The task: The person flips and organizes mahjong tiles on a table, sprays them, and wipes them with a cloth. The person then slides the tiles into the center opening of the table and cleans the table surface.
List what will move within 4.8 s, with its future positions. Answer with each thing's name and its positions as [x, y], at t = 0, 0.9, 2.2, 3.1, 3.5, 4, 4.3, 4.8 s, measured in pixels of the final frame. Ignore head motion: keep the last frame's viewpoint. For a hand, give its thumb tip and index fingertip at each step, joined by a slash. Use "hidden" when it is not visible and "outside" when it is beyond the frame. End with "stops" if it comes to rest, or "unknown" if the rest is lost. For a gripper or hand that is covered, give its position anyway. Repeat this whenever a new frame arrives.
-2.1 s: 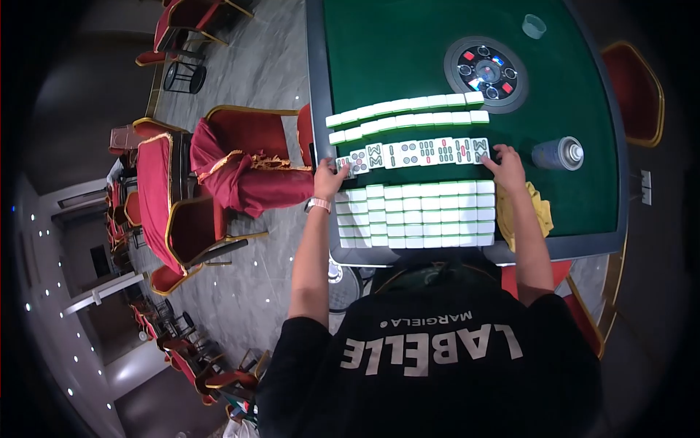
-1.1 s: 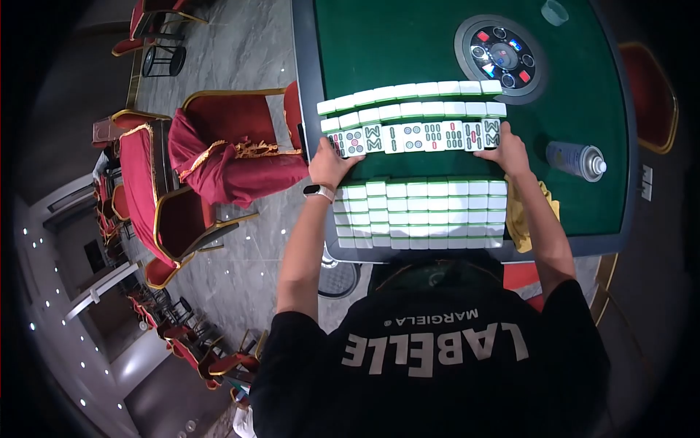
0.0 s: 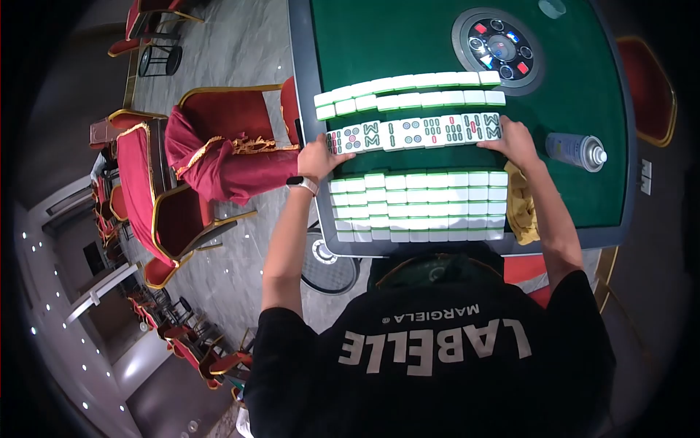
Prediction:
row of green and white mahjong tiles: [413, 131] [414, 127] [414, 144] [412, 132] [411, 119] stops
left hand: [353, 156]/[323, 144] [352, 152]/[322, 137] [352, 162]/[326, 149] [346, 146]/[328, 144] [340, 124]/[325, 130] [338, 119]/[324, 125] [326, 161]/[321, 160] [363, 181]/[332, 188]
right hand: [481, 145]/[501, 128] [484, 146]/[501, 128] [484, 161]/[500, 149] [486, 138]/[498, 133] [483, 114]/[501, 122] [482, 109]/[498, 118] [505, 136]/[515, 146] [483, 185]/[507, 184]

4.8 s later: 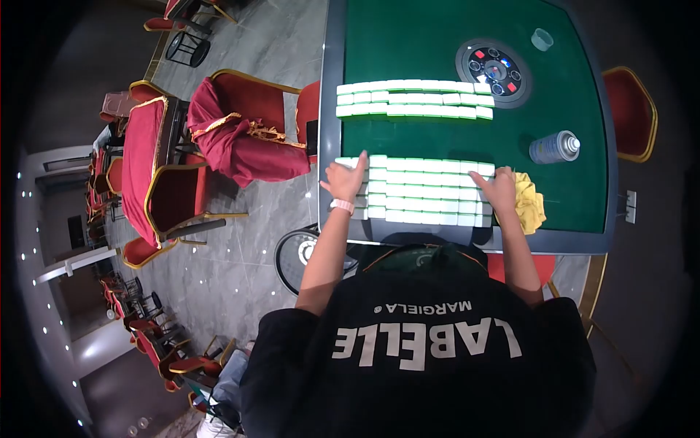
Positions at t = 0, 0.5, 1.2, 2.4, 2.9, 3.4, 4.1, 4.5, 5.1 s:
row of green and white mahjong tiles: [416, 165] [417, 159] [416, 146] [415, 121] stops
row of green and white mahjong tiles: [416, 178] [416, 178] [416, 178] [416, 178] [415, 171] [414, 156] [414, 145] stops
left hand: [368, 160]/[338, 168] [371, 142]/[334, 153] [359, 160]/[337, 149] [335, 167]/[323, 176] [352, 161]/[336, 169] [356, 171]/[336, 158] [355, 157]/[341, 151] [353, 137]/[339, 141] [346, 147]/[352, 155]
right hand: [473, 175]/[495, 178] [470, 157]/[493, 168] [475, 165]/[491, 152] [493, 162]/[503, 174] [483, 167]/[492, 187] [477, 176]/[497, 167] [476, 161]/[488, 157] [475, 144]/[489, 149] [478, 151]/[477, 160]

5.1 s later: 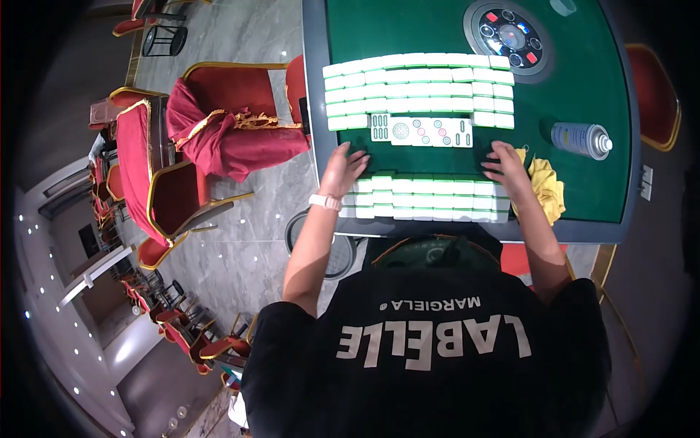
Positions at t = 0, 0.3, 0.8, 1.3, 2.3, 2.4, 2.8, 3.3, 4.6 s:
row of green and white mahjong tiles: [420, 131] [420, 130] [422, 131] [422, 130] [422, 130] [423, 130] [422, 131] [423, 129] [435, 121]
left hand: [342, 139]/[350, 143] [362, 125]/[395, 127] [364, 113]/[399, 102] [357, 105]/[396, 100] [345, 120]/[372, 106] [347, 118]/[373, 104] [349, 112]/[372, 107] [354, 90]/[373, 80] [432, 135]/[439, 139]
right hand: [496, 140]/[493, 146] [479, 131]/[468, 136] [471, 124]/[452, 118] [472, 122]/[452, 115] [473, 112]/[456, 107] [474, 108]/[457, 105] [466, 145]/[459, 149] [444, 137]/[433, 148] [467, 136]/[464, 136]

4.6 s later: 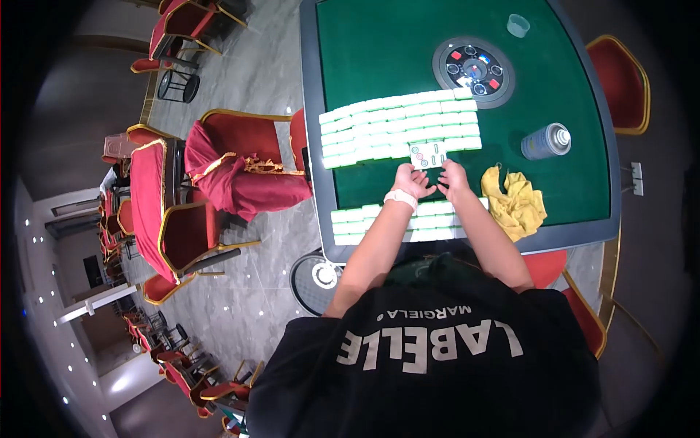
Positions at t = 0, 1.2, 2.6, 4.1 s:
row of green and white mahjong tiles: [413, 153] [404, 150] [397, 152] [397, 152]
row of green and white mahjong tiles: [421, 209] [421, 209] [402, 197] [394, 178]
left hand: [413, 166]/[421, 170] [382, 173]/[393, 173] [343, 187]/[338, 198] [365, 200]/[348, 200]
right hand: [442, 162]/[442, 164] [466, 147]/[486, 144] [471, 179]/[488, 184] [467, 186]/[483, 175]

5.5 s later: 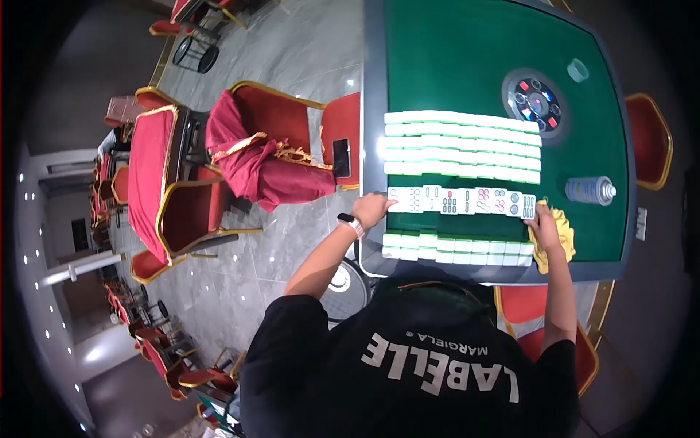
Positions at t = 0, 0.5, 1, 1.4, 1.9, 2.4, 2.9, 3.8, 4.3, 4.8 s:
left hand: [398, 205]/[381, 210] [408, 215]/[384, 208] [408, 210]/[391, 200] [406, 203]/[386, 197] [404, 185]/[379, 193] [395, 190]/[408, 198] [433, 194]/[445, 194] [436, 197]/[437, 193] [429, 195]/[435, 193] [434, 187]/[435, 181]
right hand: [526, 223]/[533, 209] [519, 220]/[536, 207] [521, 218]/[536, 206] [522, 208]/[533, 201] [524, 189]/[531, 189] [526, 204]/[513, 211] [499, 200]/[490, 201] [499, 196]/[490, 194] [501, 198]/[492, 194] [496, 199]/[486, 200]

